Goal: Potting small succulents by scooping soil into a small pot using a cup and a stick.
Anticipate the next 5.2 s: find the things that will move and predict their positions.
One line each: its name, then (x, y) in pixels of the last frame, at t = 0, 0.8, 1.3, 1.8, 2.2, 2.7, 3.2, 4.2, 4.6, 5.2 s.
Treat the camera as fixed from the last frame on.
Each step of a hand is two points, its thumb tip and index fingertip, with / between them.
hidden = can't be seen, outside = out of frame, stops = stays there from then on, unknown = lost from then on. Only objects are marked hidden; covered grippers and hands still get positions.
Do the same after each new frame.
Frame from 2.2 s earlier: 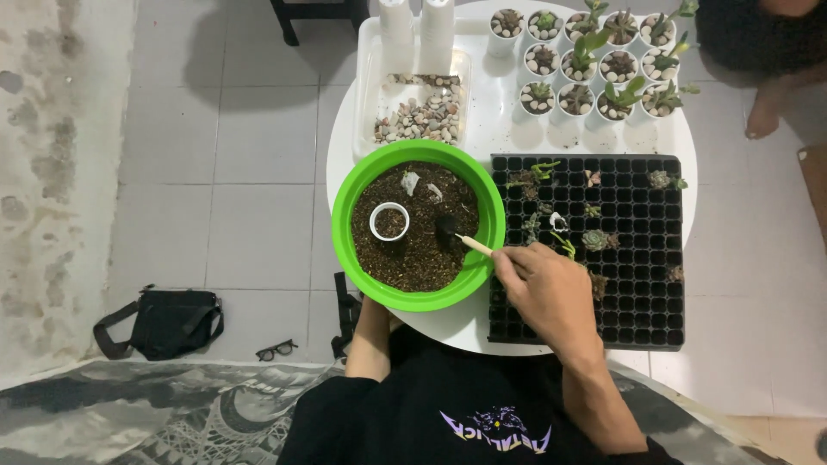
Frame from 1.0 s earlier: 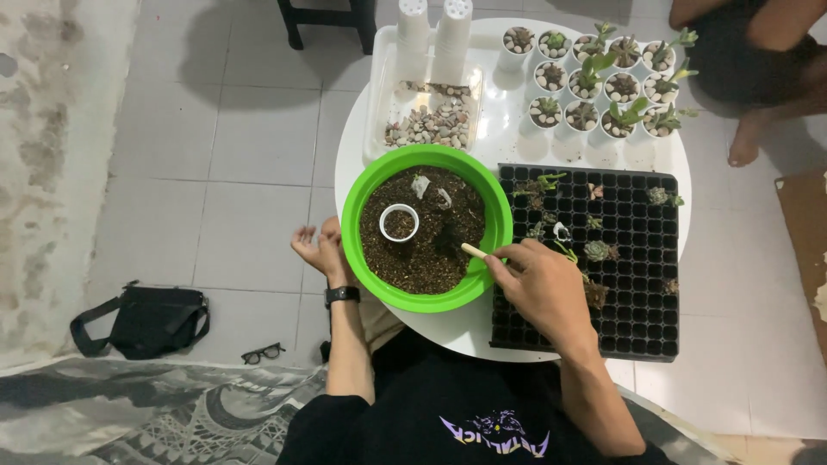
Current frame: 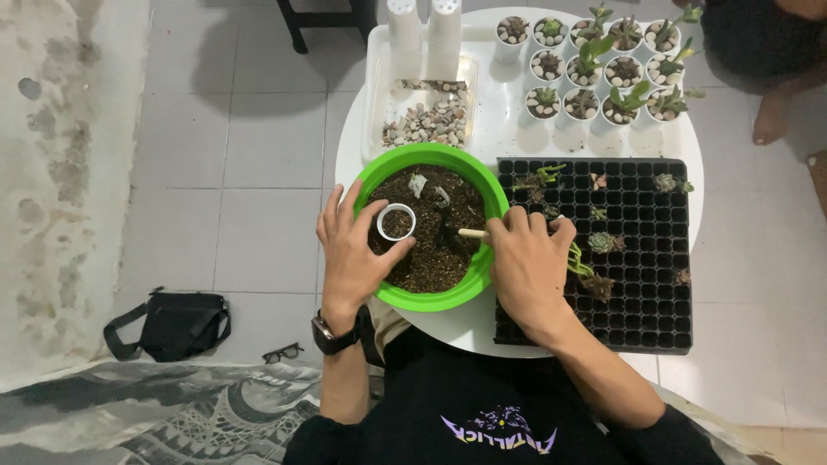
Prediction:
small black trowel with wooden handle: (469, 232) (480, 226) (448, 222) (466, 211) (476, 204) (470, 205) (461, 219) (458, 217) stops
right hand: (487, 234)/(500, 236) (508, 232)/(513, 232) (475, 229)/(478, 226) (511, 231)/(502, 221) (513, 228)/(512, 219) (513, 232)/(505, 219) (506, 245)/(497, 233) (503, 242)/(492, 227) (501, 241)/(488, 228) (499, 238)/(486, 224)

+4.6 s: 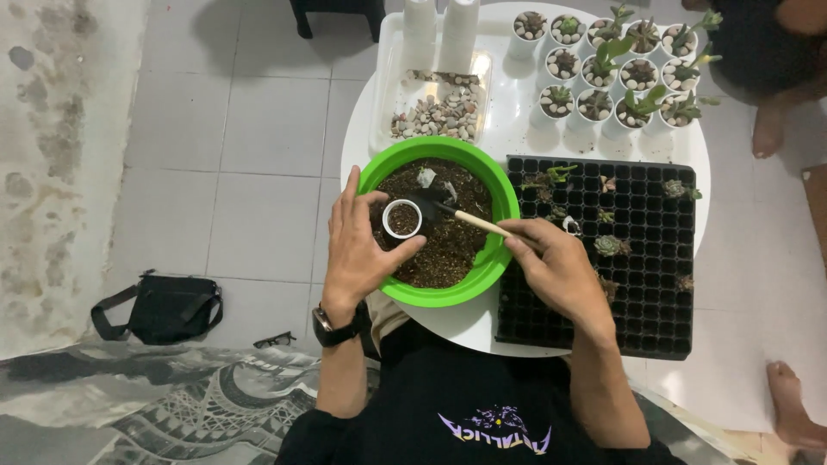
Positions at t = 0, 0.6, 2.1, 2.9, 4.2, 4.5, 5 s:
small black trowel with wooden handle: (464, 216) (463, 215) (477, 223) (467, 244) (478, 251) stops
left hand: (425, 241)/(388, 201) (423, 241)/(388, 198) (418, 236)/(391, 204) (420, 238)/(395, 204) (426, 239)/(389, 181) stops
right hand: (510, 240)/(498, 226) (509, 237)/(496, 223) (524, 243)/(513, 229) (499, 269)/(486, 256) (666, 199)/(678, 179) (671, 198)/(673, 186) (686, 194)/(687, 184)

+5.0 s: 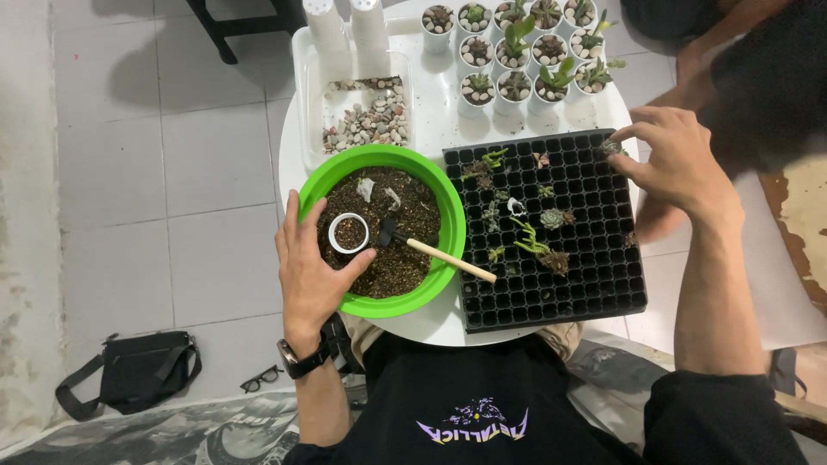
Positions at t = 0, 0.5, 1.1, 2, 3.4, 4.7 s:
small black trowel with wooden handle: (433, 252) (433, 252) (425, 249) (414, 245) (410, 247) (403, 216)
small round gray-green succulent: (610, 149) (411, 228) (335, 235) (334, 232) (340, 230) (324, 236)
left hand: (373, 253)/(322, 199) (374, 259)/(322, 200) (339, 270)/(326, 217) (330, 234)/(335, 214) (349, 237)/(338, 220) (331, 242)/(325, 225)
right hand: (611, 157)/(611, 147) (419, 249)/(410, 221) (354, 242)/(345, 222) (431, 259)/(440, 244) (431, 243)/(434, 240) (431, 209)/(432, 208)

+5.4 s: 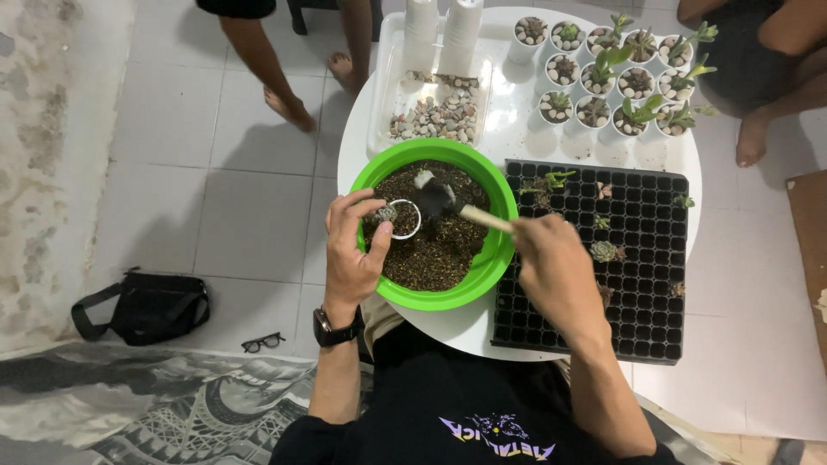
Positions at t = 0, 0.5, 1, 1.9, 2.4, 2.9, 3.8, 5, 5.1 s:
small black trowel with wooden handle: (472, 213) (472, 212) (467, 214) (474, 216) (465, 231) (480, 218) (473, 234) (488, 229) (486, 229)
small round gray-green succulent: (386, 213) (390, 214) (386, 209) (387, 210) (387, 210) (388, 211) (399, 216) stops
left hand: (386, 221)/(383, 205) (391, 223)/(388, 207) (382, 220)/(385, 200) (386, 219)/(386, 199) (386, 219)/(386, 199) (383, 217)/(385, 198) (401, 223)/(400, 205) (405, 223)/(404, 213) (403, 222)/(404, 212)
right hand: (522, 240)/(510, 231) (521, 236)/(510, 225) (513, 239)/(501, 227) (519, 249)/(508, 232) (509, 264)/(498, 247) (521, 254)/(511, 236) (520, 261)/(507, 243) (536, 258)/(525, 242) (537, 258)/(524, 241)

